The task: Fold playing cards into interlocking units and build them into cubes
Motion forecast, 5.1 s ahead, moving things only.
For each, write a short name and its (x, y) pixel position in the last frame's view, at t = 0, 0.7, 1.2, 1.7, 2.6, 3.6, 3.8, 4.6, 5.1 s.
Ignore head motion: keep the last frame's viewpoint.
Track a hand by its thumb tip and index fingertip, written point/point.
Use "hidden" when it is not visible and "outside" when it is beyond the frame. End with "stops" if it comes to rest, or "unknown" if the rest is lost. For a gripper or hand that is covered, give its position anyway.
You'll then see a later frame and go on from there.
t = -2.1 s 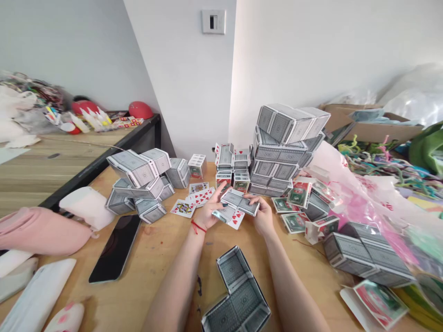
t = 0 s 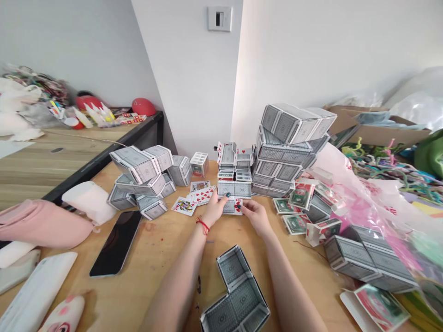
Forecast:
left hand: (230, 196)/(227, 186) (231, 199)/(228, 185) (234, 203)/(230, 187) (235, 201)/(229, 187) (229, 199)/(229, 190) (238, 205)/(230, 189) (238, 205)/(230, 188) (238, 202)/(233, 190) (238, 200)/(233, 190)
right hand: (240, 207)/(239, 205) (244, 204)/(238, 204) (238, 206)/(238, 207) (233, 207)/(236, 207) (234, 212)/(228, 207) (232, 209)/(230, 213) stops

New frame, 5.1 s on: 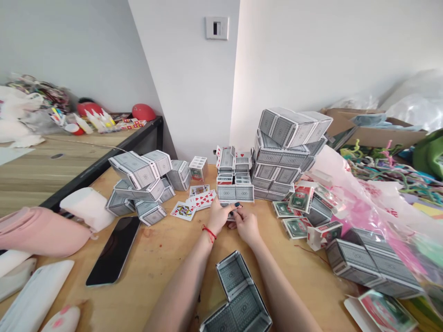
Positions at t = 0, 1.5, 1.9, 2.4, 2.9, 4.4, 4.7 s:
interlocked folded playing card unit: (235, 196) (244, 195) (242, 195) (232, 198) (227, 210) hidden hidden
red hearts playing card: hidden (227, 202) (227, 202) hidden hidden (239, 206) (238, 208)
left hand: (237, 204)/(233, 194) (218, 200)/(214, 193) (215, 196)/(218, 191) (227, 206)/(230, 206) (215, 192)/(223, 194) unknown
right hand: (231, 212)/(232, 218) (255, 203)/(254, 200) (252, 204)/(250, 202) (243, 205)/(240, 206) (244, 204)/(245, 208) (239, 208)/(240, 206) (237, 209)/(237, 207)

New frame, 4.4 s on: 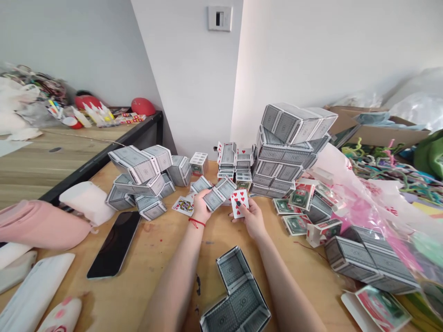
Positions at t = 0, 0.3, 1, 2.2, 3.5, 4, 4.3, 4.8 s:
red hearts playing card: (239, 203) (238, 205) (238, 210) (237, 211) (237, 210) (237, 211) (237, 212) (238, 206)
right hand: (239, 204)/(240, 202) (238, 205)/(238, 204) (236, 210)/(238, 212) (235, 211)/(238, 214) (236, 210)/(239, 214) (237, 213)/(240, 217) (238, 215)/(241, 220) (240, 207)/(241, 212)

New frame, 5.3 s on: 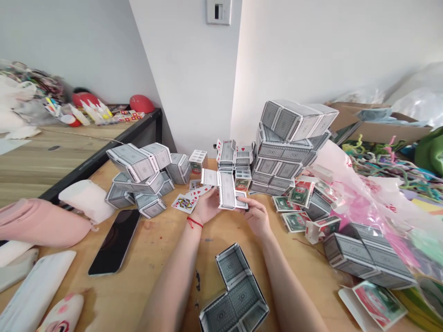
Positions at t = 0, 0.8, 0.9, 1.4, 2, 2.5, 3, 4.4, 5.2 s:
interlocked folded playing card unit: (222, 186) (222, 191) (222, 191) (219, 193) (217, 194) (213, 192) stops
left hand: (217, 188)/(225, 187) (229, 197)/(233, 192) (230, 197)/(233, 192) (231, 208)/(235, 197) (227, 207)/(231, 200) (220, 196)/(224, 190) (222, 198)/(226, 192) (224, 197)/(228, 195) (224, 194)/(228, 192)
right hand: (246, 210)/(241, 200) (240, 204)/(245, 206) (240, 204)/(245, 206) (238, 203)/(243, 206) (242, 204)/(247, 207) (245, 201)/(250, 200) stops

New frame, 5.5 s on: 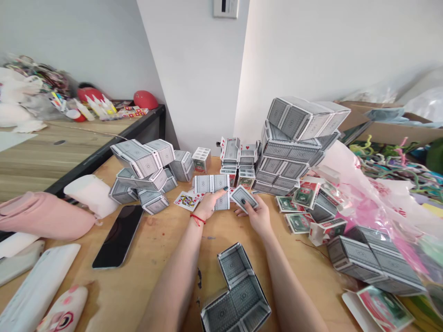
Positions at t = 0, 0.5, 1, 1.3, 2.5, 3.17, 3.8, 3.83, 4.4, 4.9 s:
interlocked folded playing card unit: (216, 188) (217, 188) (218, 190) (218, 189) (228, 194) stops
red hearts playing card: (244, 199) (239, 206) (238, 209) (239, 209) (243, 212) (242, 206) (241, 208) (241, 207) hidden hidden
left hand: (227, 195)/(231, 191) (226, 189)/(230, 189) (226, 189)/(229, 192) (227, 191)/(230, 195) (238, 196)/(241, 197) (234, 190)/(240, 192) (235, 192)/(241, 194) stops
right hand: (245, 201)/(245, 199) (239, 207)/(242, 210) (239, 210)/(243, 213) (239, 211)/(241, 213) (240, 209)/(239, 208) (245, 199)/(242, 206) (244, 201)/(239, 201) (244, 201)/(239, 201) (242, 202)/(240, 210) (242, 202)/(239, 208)

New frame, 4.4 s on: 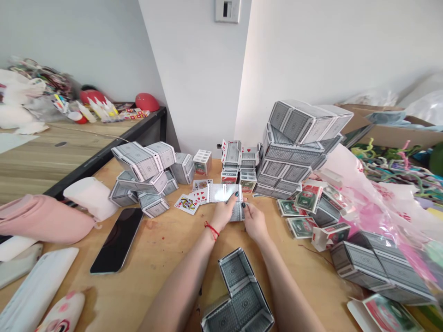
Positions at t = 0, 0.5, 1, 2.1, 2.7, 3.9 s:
left hand: (238, 195)/(244, 197) (238, 195)/(244, 197) (243, 201)/(247, 195) (242, 199)/(244, 193) (246, 206)/(248, 199) (245, 209)/(244, 188)
right hand: (244, 205)/(241, 213) (243, 205)/(240, 212) (249, 202)/(246, 208) (242, 207)/(242, 196) (241, 209)/(240, 205) (243, 211)/(244, 207)

